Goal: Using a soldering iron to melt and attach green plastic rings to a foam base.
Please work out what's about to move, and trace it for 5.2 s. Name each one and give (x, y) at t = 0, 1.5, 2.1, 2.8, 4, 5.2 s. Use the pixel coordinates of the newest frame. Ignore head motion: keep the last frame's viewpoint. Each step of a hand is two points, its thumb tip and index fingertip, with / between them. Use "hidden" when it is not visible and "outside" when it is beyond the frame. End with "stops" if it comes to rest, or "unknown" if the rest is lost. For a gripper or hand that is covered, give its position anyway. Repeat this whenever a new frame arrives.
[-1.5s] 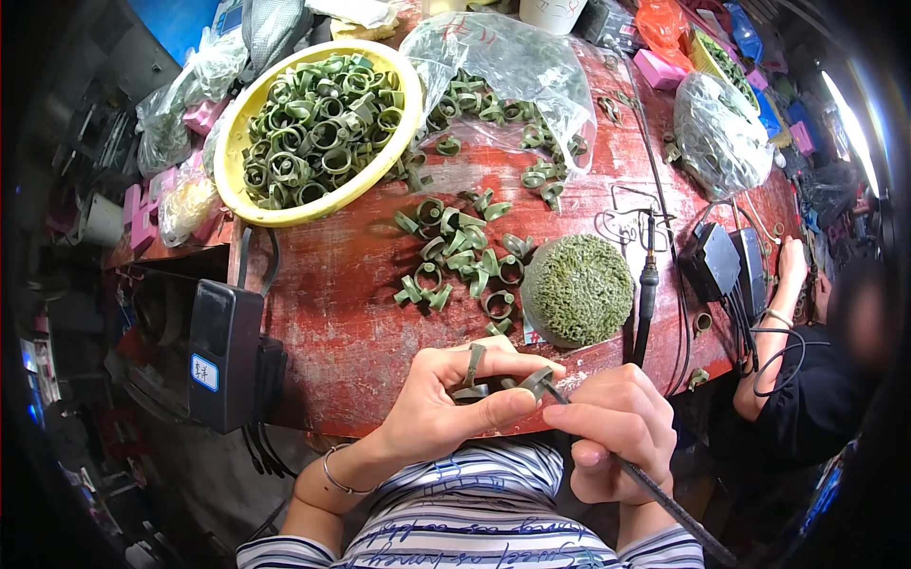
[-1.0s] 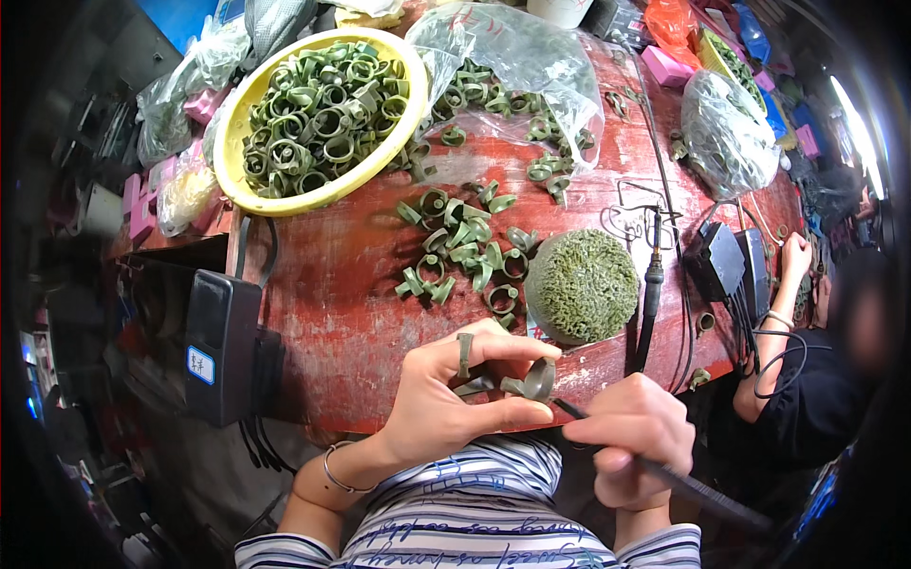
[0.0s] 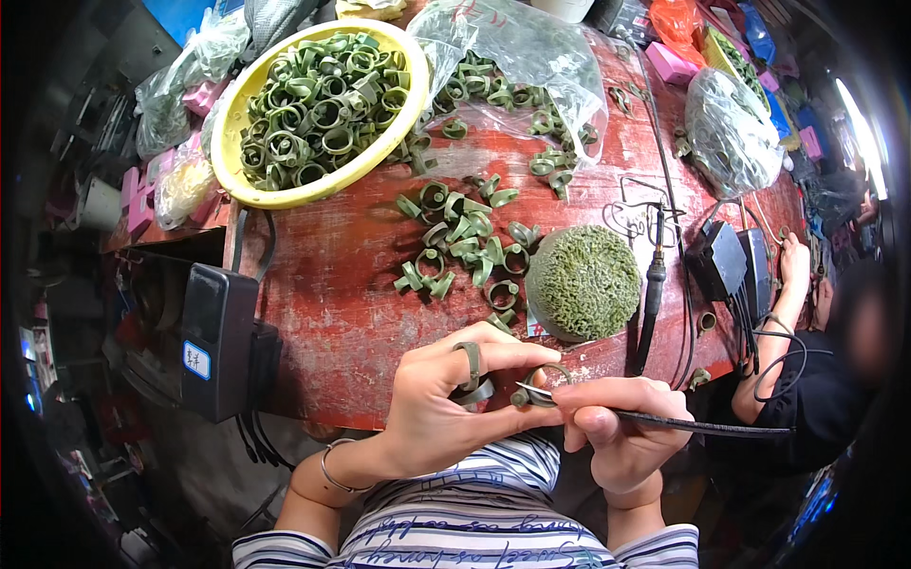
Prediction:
green plastic ring: (547, 381) (555, 395) (559, 393) (537, 374) (543, 395) (540, 424)
flat metal scraping knife: (652, 420) (606, 429) (614, 419) (613, 465) (635, 486) (590, 462)
small bunch of green plastic rings: (473, 384) (473, 402) (476, 397) (455, 397) (464, 416) (477, 431)
left hand: (550, 412)/(552, 356) (558, 430)/(560, 363) (554, 444)/(558, 357) (540, 418)/(530, 346) (549, 433)/(538, 364) (541, 449)/(548, 403)
right hand: (557, 420)/(564, 387) (569, 414)/(575, 389) (583, 403)/(571, 392) (554, 445)/(558, 402) (571, 462)/(585, 432) (538, 440)/(545, 427)

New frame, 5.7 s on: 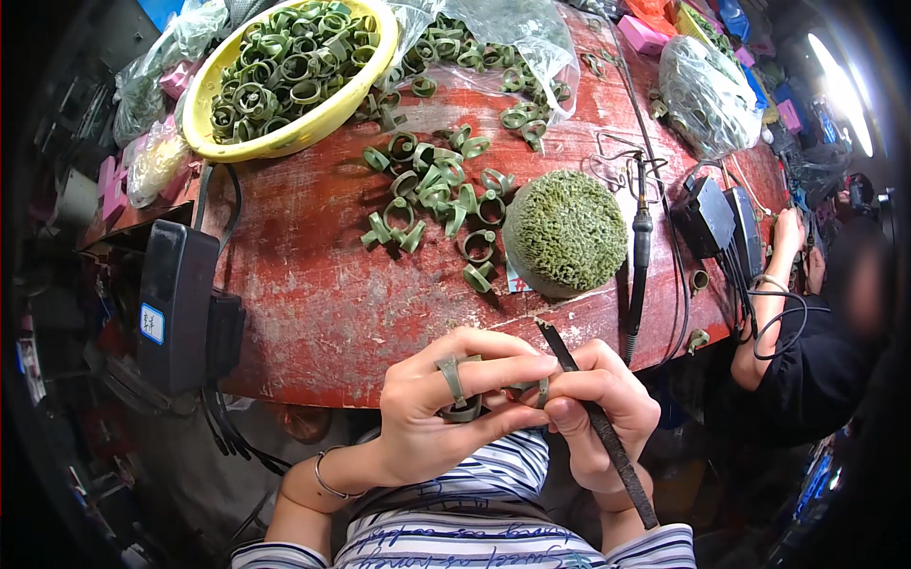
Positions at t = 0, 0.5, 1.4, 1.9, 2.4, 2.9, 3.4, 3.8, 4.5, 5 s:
green plastic ring: (538, 390) (499, 341) (492, 348) (498, 351) (499, 351) (505, 346) stops
flat metal scraping knife: (599, 422) (692, 329) (702, 365) (713, 355) (711, 358) (713, 397) (695, 413) stops
black soldering iron: (642, 236) (642, 236) (657, 298) (650, 290) (650, 293) (657, 342) (625, 370) stops
small bunch of green plastic rings: (460, 404) (440, 360) (437, 366) (440, 369) (441, 370) (445, 370) stops
left hand: (540, 422)/(543, 365) (507, 364)/(504, 319) (496, 365)/(495, 323) (509, 375)/(503, 324) (504, 372)/(502, 326) (505, 368)/(502, 321) stops
right hand: (538, 400)/(542, 384) (697, 255)/(680, 244) (679, 341)/(676, 285) (700, 353)/(678, 283) (698, 352)/(676, 285) (692, 378)/(678, 331) (661, 417)/(642, 364) (659, 415)/(642, 365) (659, 413)/(640, 364) (658, 404)/(646, 359)

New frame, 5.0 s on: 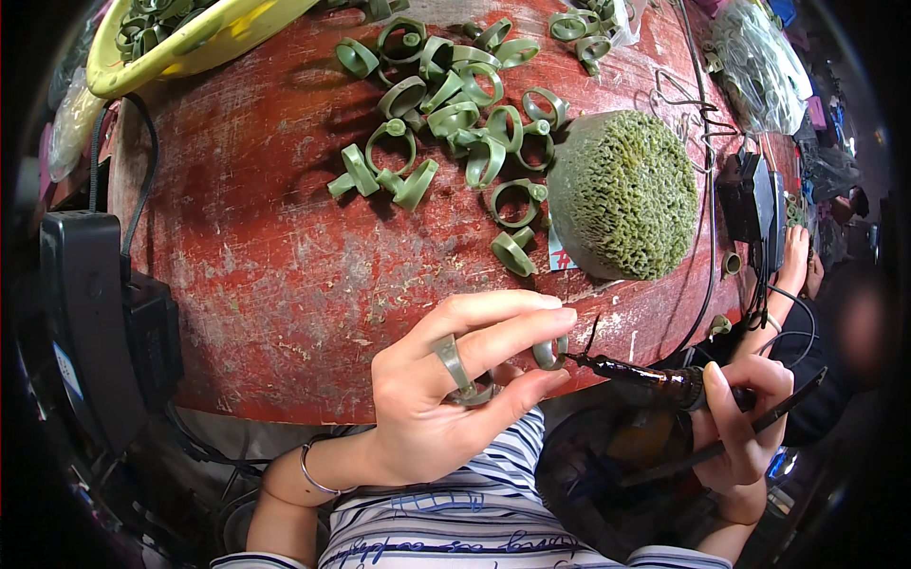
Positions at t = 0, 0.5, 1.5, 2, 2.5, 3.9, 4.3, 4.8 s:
green plastic ring: (549, 353) (549, 352) (541, 350) (539, 338) (532, 335) (523, 335) (497, 340) (528, 316)
flat metal scraping knife: (732, 438) (731, 436) (681, 400) (656, 421) (626, 423) (654, 397) (647, 396) (640, 413)
black soldering iron: (682, 387) (681, 387) (675, 325) (642, 378) (603, 386) (643, 339) (640, 331) (626, 363)
small bunch of green plastic rings: (470, 385) (470, 386) (463, 384) (465, 377) (465, 374) (460, 360) (450, 361) (461, 362)
left hand: (541, 379)/(552, 318) (540, 376)/(552, 318) (529, 370)/(543, 319) (544, 360)/(553, 307) (540, 353)/(546, 297) (542, 359)/(531, 301) (516, 350)/(496, 338) (518, 344)/(537, 308)
right hand: (693, 414)/(704, 377) (691, 414)/(701, 376) (656, 351)/(688, 328) (608, 399)/(638, 361) (568, 410)/(602, 368) (621, 357)/(640, 344) (618, 353)/(642, 338) (600, 383)/(621, 358)

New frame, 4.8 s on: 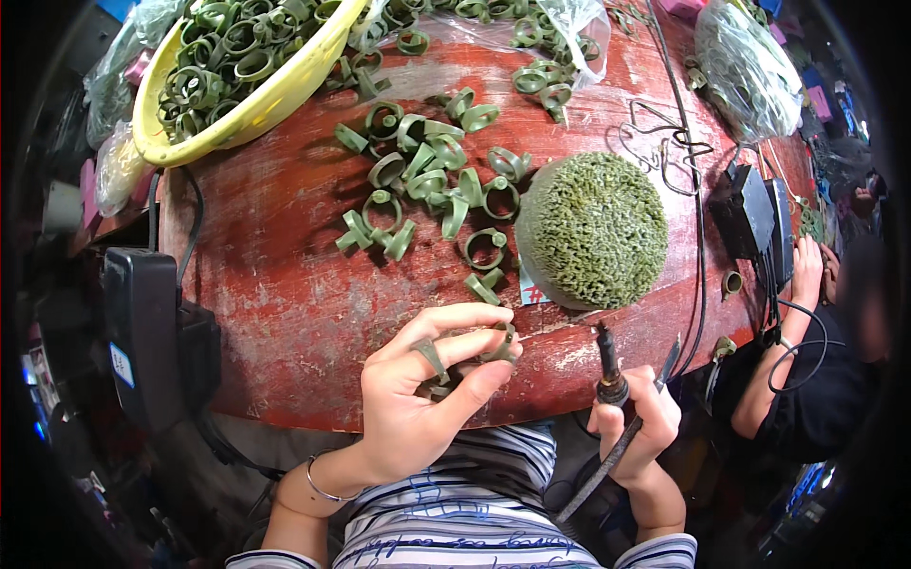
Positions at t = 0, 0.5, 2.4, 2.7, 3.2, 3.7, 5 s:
green plastic ring: (498, 343) (494, 337) (488, 340) (482, 340) (480, 336) (478, 336) (485, 332)
flat metal scraping knife: (626, 435) (603, 444) (630, 425) (628, 435) (590, 449) hidden (593, 447)
black soldering iron: (612, 387) (579, 403) (631, 358) (622, 377) (567, 405) hidden (571, 402)
left hand: (490, 366)/(505, 335) (500, 367)/(498, 331) (496, 369)/(485, 343) (499, 365)/(470, 302) stops
right hand: (585, 406)/(608, 383) (552, 425)/(584, 394) (616, 371)/(631, 368) (601, 396)/(619, 378) (538, 425)/(570, 393) unknown

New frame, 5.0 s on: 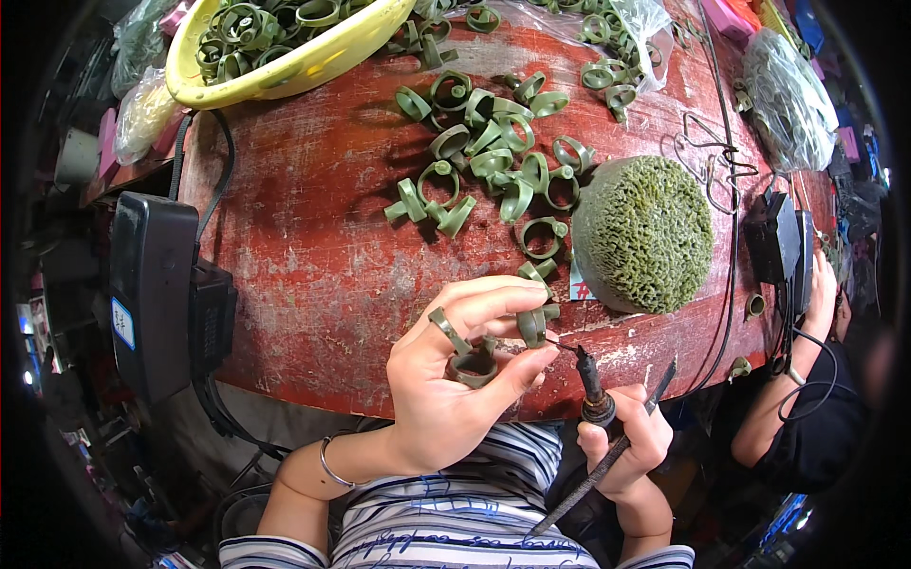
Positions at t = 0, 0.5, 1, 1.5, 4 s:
flat metal scraping knife: (613, 452) (614, 452) (612, 453) (648, 442) (614, 452)
black soldering iron: (598, 405) (597, 404) (596, 403) (659, 369) (590, 400)
left hand: (532, 352)/(529, 293) (537, 355)/(534, 294) (537, 353)/(535, 293) (540, 362)/(517, 316) unknown
right hand: (567, 425)/(600, 393) (568, 421)/(601, 393) (568, 421)/(601, 393) (650, 379)/(649, 384) (564, 426)/(600, 401)

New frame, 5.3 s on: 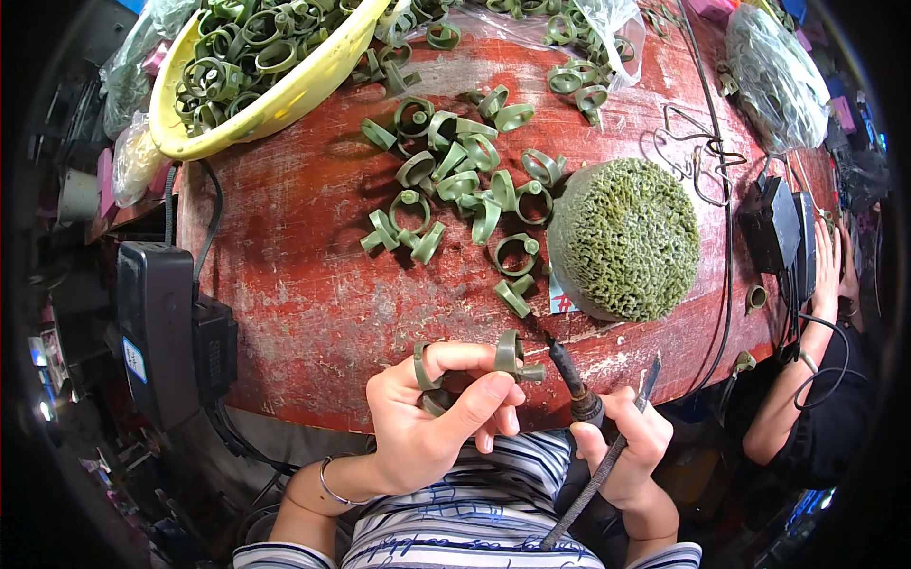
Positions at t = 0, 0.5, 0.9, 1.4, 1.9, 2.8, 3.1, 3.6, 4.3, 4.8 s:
green plastic ring: hidden hidden hidden (514, 354) (536, 368) (549, 383) (540, 364) (515, 341) (520, 348) (523, 377)
flat metal scraping knife: (611, 457) (611, 455) (622, 455) (635, 454) (677, 451) (679, 444) (656, 433) (618, 455) (628, 458) (654, 434)
black soldering iron: (585, 404) (586, 404) (602, 402) (621, 398) (686, 364) (683, 366) (654, 366) (598, 407) (611, 408) (652, 363)
small bunch of green plastic rings: hidden hidden hidden (439, 393) (457, 399) (464, 426) (475, 408) (460, 386) (458, 388) (468, 385)

